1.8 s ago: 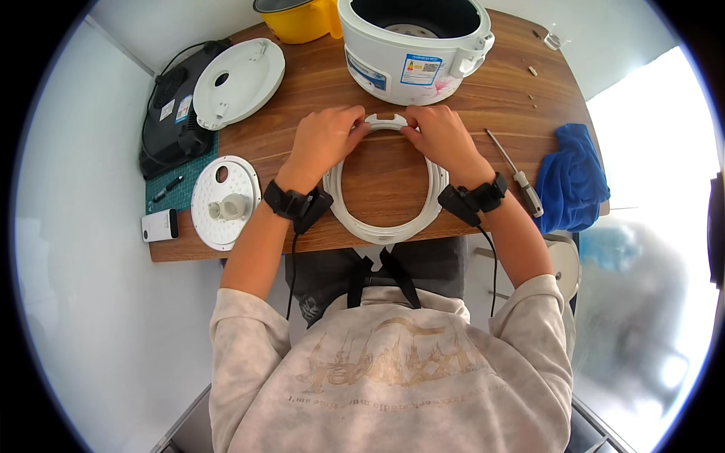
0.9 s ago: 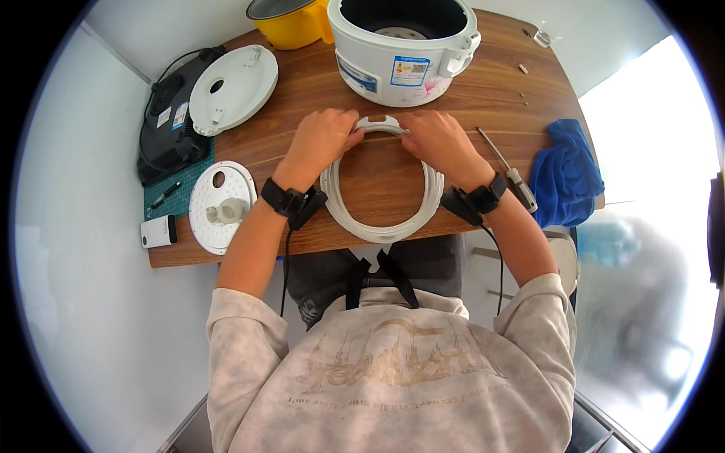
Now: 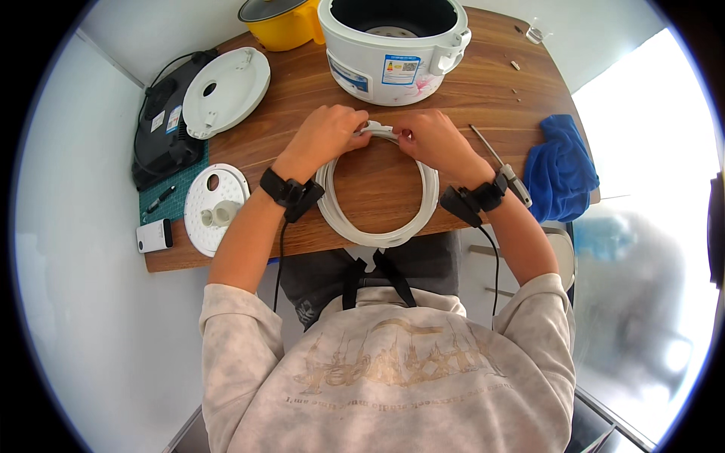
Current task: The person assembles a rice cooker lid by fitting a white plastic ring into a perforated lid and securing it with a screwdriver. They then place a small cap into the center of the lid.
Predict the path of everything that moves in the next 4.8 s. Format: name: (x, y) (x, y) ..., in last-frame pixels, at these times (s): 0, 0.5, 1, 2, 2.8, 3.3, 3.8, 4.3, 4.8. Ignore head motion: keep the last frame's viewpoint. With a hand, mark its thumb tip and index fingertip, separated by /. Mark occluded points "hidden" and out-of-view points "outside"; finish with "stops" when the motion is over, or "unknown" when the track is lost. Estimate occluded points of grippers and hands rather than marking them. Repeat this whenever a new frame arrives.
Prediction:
white plastic lid ring with gasket: (377, 186) (383, 192) (387, 191) (397, 191) stops
left hand: (366, 135)/(355, 131) (360, 144)/(346, 142) (362, 144)/(347, 144) (351, 162)/(336, 166) stops
right hand: (401, 137)/(398, 132) (399, 143)/(399, 137) (410, 148)/(411, 142) (450, 180)/(456, 166) (440, 179)/(442, 161) (442, 230)/(441, 218) (435, 222)/(427, 216) (422, 231)/(429, 223) (422, 221)/(417, 215)

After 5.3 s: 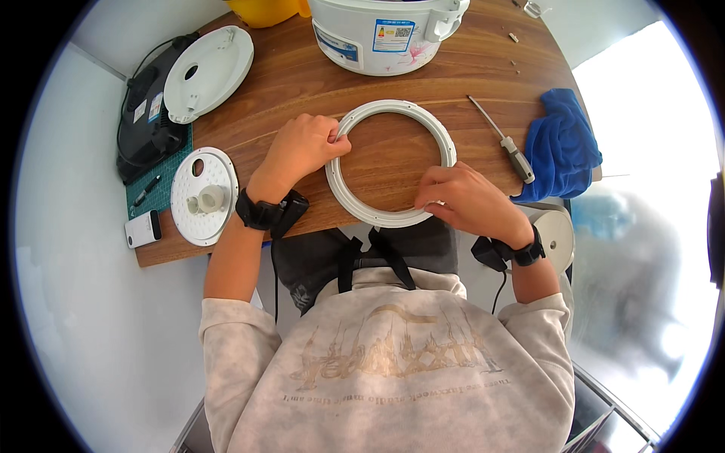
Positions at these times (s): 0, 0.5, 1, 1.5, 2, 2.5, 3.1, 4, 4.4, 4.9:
white plastic lid ring with gasket: (391, 163) (390, 163) (389, 161) (379, 153) (379, 150) (373, 151) (371, 151) (367, 156) stops
left hand: (341, 141)/(321, 146) (340, 140)/(321, 147) (337, 136)/(319, 143) (329, 126)/(312, 133) (393, 186)/(382, 177) (408, 190)/(402, 188) (399, 188)/(392, 186) (408, 180)/(399, 177) (407, 184)/(401, 181) (417, 173)/(409, 167)
right hand: (428, 208)/(424, 207) (434, 206)/(422, 202) (437, 194)/(434, 194) (434, 194)/(426, 190) (441, 166)/(438, 147) (431, 173)/(432, 163) stops

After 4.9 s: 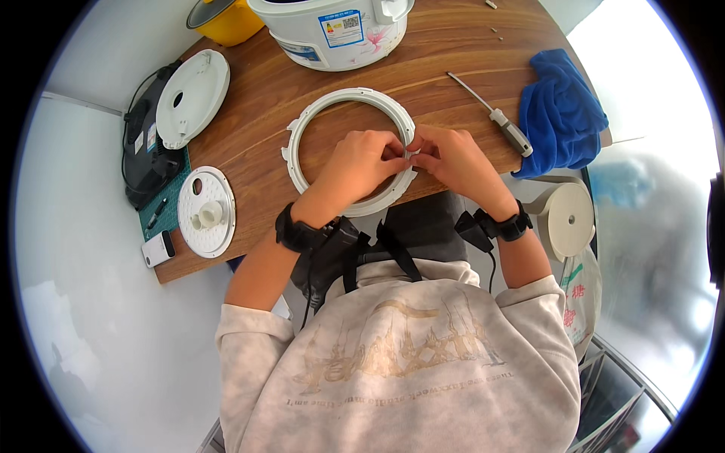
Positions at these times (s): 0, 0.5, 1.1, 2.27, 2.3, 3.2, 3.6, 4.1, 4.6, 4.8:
white plastic lid ring with gasket: (351, 152) (352, 148) (352, 148) (352, 147) (352, 147) (363, 174) stops
left hand: (404, 161)/(396, 156) (400, 158)/(400, 151) (400, 157)/(400, 159) (399, 156)/(391, 149) (399, 158)/(390, 150) (364, 145)/(370, 135) (347, 132)/(353, 119) (351, 119)/(352, 113) stops
right hand: (413, 160)/(414, 150) (412, 159)/(414, 150) (413, 159)/(414, 150) (411, 159)/(422, 141) (411, 159)/(422, 141) (408, 152)/(418, 137) (398, 133)/(395, 125) (392, 130)/(400, 127) (393, 127)/(397, 119) (392, 128)/(395, 117)

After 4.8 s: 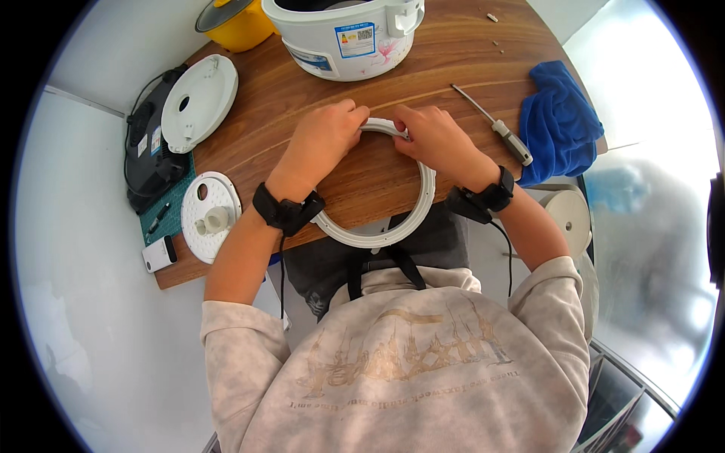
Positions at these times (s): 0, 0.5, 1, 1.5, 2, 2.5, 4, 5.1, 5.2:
white plastic lid ring with gasket: (372, 182) (370, 182) (374, 180) (373, 180) (367, 176) (367, 176) (367, 172) stops
left hand: (356, 132)/(358, 121) (319, 157)/(318, 142) (323, 155)/(321, 144) (324, 166)/(321, 144) (315, 162)/(312, 142) (315, 159)/(312, 146) (295, 194)/(289, 182) (232, 216)/(214, 208) (234, 208)/(217, 199)
right hand: (398, 139)/(401, 127) (400, 135)/(401, 127) (365, 130)/(367, 123) (366, 122)/(363, 120) (380, 126)/(364, 114) (406, 133)/(396, 116) (430, 144)/(427, 126) stops

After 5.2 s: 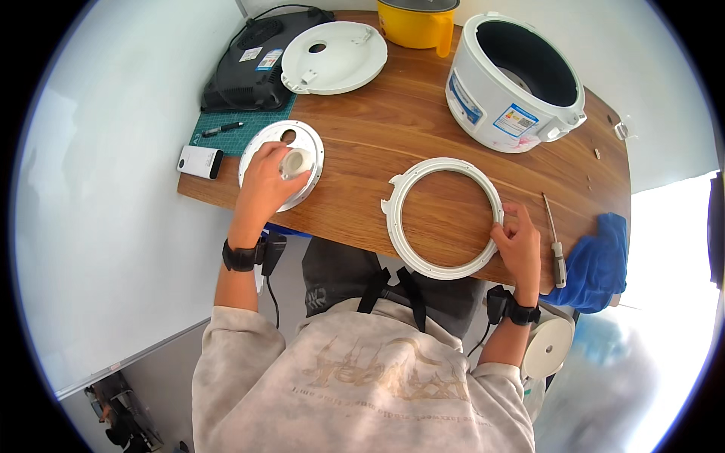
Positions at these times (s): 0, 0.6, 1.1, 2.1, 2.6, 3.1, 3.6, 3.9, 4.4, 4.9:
perforated metal inner lid: (281, 165) (281, 165) (281, 165) (269, 154) (335, 156) (421, 210) (443, 217) stops
small white valve caps: (290, 163) (383, 115) stops
left hand: (309, 173)/(295, 154) (386, 132)/(382, 109) (314, 143)/(308, 120) (280, 173)/(278, 154) (261, 134)/(278, 131) (368, 167)/(376, 164) (402, 195)/(401, 178) (405, 189)/(401, 178) (384, 187)/(391, 179) (384, 206)/(393, 189)
right hand: (496, 226)/(503, 211) (493, 226)/(501, 211) (493, 227)/(500, 212) (494, 224)/(502, 210) (496, 220)/(509, 208) (471, 240)/(487, 215) (492, 236)/(501, 219) (490, 226)/(499, 210) stops

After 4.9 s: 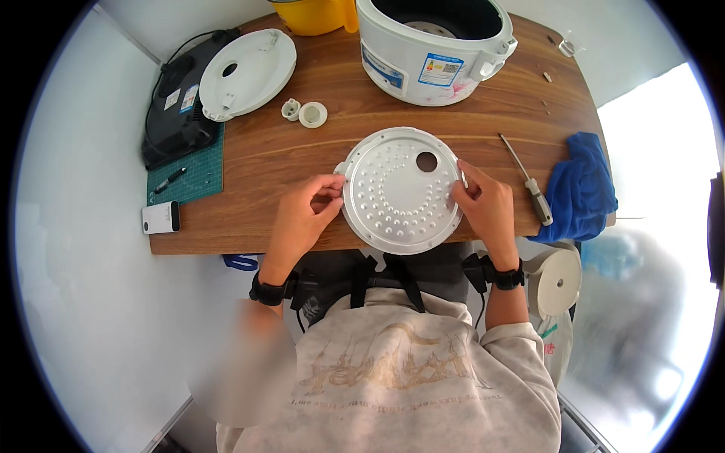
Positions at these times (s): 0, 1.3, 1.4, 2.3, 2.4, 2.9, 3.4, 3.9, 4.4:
left hand: (338, 200)/(342, 180) (341, 200)/(340, 181) (341, 200)/(340, 181) (358, 195)/(351, 159) (361, 198)/(352, 156) (363, 206)/(353, 159) (360, 205)/(350, 158) stops
right hand: (457, 186)/(460, 164) (452, 185)/(458, 164) (452, 184)/(458, 164) (458, 192)/(463, 165) (460, 194)/(463, 166) (461, 203)/(460, 177) (458, 199)/(458, 176) (457, 195)/(456, 167) (458, 201)/(457, 189)

